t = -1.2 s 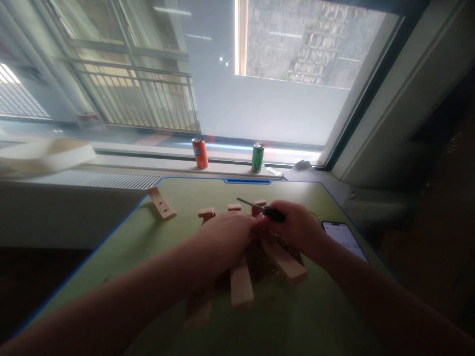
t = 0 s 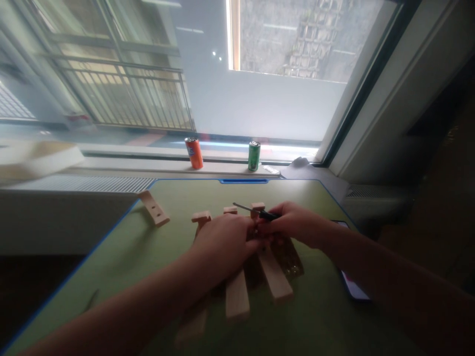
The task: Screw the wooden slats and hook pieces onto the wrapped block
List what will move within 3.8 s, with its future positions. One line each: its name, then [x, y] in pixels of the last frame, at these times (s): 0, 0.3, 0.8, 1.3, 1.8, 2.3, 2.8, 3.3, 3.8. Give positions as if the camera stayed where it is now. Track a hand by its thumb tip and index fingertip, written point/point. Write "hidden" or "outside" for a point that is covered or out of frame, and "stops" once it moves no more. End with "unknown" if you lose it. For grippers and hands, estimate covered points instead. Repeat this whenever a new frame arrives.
black-handled screwdriver: [261, 215] [262, 214] [263, 212] [263, 212] [266, 208] [263, 211] [265, 211] [287, 214] [291, 215]
plastic-wrapped block with attached slats: [245, 271] [246, 271] [247, 269] [247, 265] [246, 261] [244, 263] [244, 264] [243, 268] [244, 273]
left hand: [263, 241]/[254, 237] [264, 241]/[255, 235] [263, 241]/[255, 233] [264, 241]/[255, 235] [264, 241]/[256, 236] [263, 241]/[254, 236] [264, 241]/[256, 237] [267, 241]/[257, 236] [262, 241]/[270, 220]
right hand: [260, 231]/[259, 231] [256, 227]/[257, 231] [259, 229]/[259, 230] [258, 228]/[262, 231] [258, 227]/[260, 229] [259, 229]/[261, 229] [258, 227]/[259, 229] [277, 220]/[278, 228] [280, 220]/[283, 232]

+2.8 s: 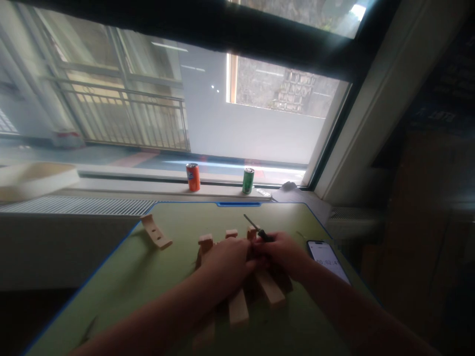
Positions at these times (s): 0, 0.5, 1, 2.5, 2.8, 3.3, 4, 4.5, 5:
black-handled screwdriver: [261, 233] [279, 235] [282, 236] [276, 241] [273, 242] [267, 248] stops
left hand: [261, 260]/[254, 257] [263, 260]/[255, 256] [260, 259]/[266, 241] [266, 265]/[265, 272] [266, 263]/[264, 267] [260, 270]/[263, 270] [258, 276]/[262, 276] [258, 278]/[265, 274] unknown
right hand: [256, 248]/[256, 250] [272, 241]/[273, 248] [274, 241]/[277, 252] [268, 260]/[271, 257] [267, 260]/[266, 259] [264, 265]/[262, 266] [262, 270]/[259, 267] stops

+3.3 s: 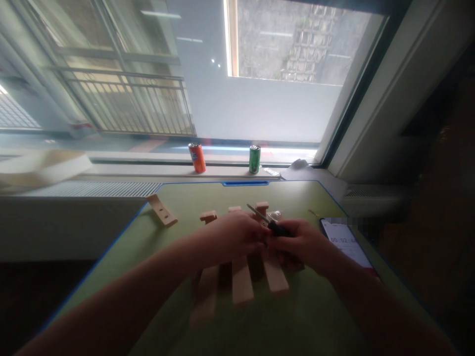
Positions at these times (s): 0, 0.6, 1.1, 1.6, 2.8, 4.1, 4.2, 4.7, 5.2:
black-handled screwdriver: [272, 225] [270, 226] [270, 225] [269, 227] [279, 212] [278, 216] [276, 216] [278, 221] [286, 221]
right hand: [269, 242]/[268, 243] [267, 248]/[264, 244] [267, 245]/[265, 241] [267, 246]/[262, 243] [282, 207]/[269, 191] [272, 221]/[262, 203] [271, 220]/[262, 204] [281, 218]/[265, 189] [306, 228]/[295, 187]

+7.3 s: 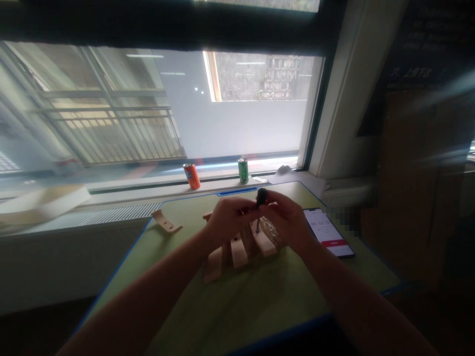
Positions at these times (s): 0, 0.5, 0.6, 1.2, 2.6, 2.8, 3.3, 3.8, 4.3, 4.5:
black-handled screwdriver: [260, 205] [261, 204] [260, 205] [262, 204] [252, 203] [250, 204] [256, 204] stops
left hand: [262, 214]/[261, 211] [262, 214]/[260, 212] [262, 215]/[260, 211] [261, 215]/[264, 214] [257, 218]/[255, 217] [257, 217]/[253, 219] [259, 215]/[260, 215] [264, 217]/[268, 217] [263, 214]/[264, 218] [263, 215]/[261, 212]
right hand: [264, 210]/[259, 193] [265, 209]/[260, 193] [264, 209]/[260, 193] [268, 206]/[261, 190] [250, 205]/[247, 199] [247, 206]/[245, 201] [262, 201]/[250, 184] [266, 200]/[258, 186] [262, 202]/[250, 183] [258, 203]/[249, 190]

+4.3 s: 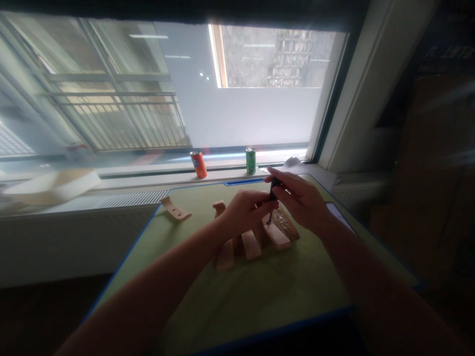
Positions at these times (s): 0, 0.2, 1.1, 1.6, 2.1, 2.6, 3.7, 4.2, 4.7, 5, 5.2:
black-handled screwdriver: [272, 195] [272, 194] [272, 199] [273, 194] [276, 193] [277, 197] [270, 201] [284, 199] stops
left hand: [278, 204]/[277, 209] [277, 205]/[274, 202] [277, 208]/[277, 206] [274, 205]/[276, 202] [274, 208]/[276, 200] [273, 208]/[273, 202] [271, 211]/[269, 207] [274, 226]/[277, 221] [270, 232]/[277, 226] stops
right hand: [279, 191]/[267, 170] [274, 192]/[265, 177] [277, 189]/[265, 173] [276, 191]/[267, 170] [279, 195]/[275, 169] [276, 197]/[271, 174] [267, 206]/[266, 187] [285, 193]/[282, 175] [284, 195]/[283, 183] [291, 194]/[285, 170] [289, 193]/[282, 178]

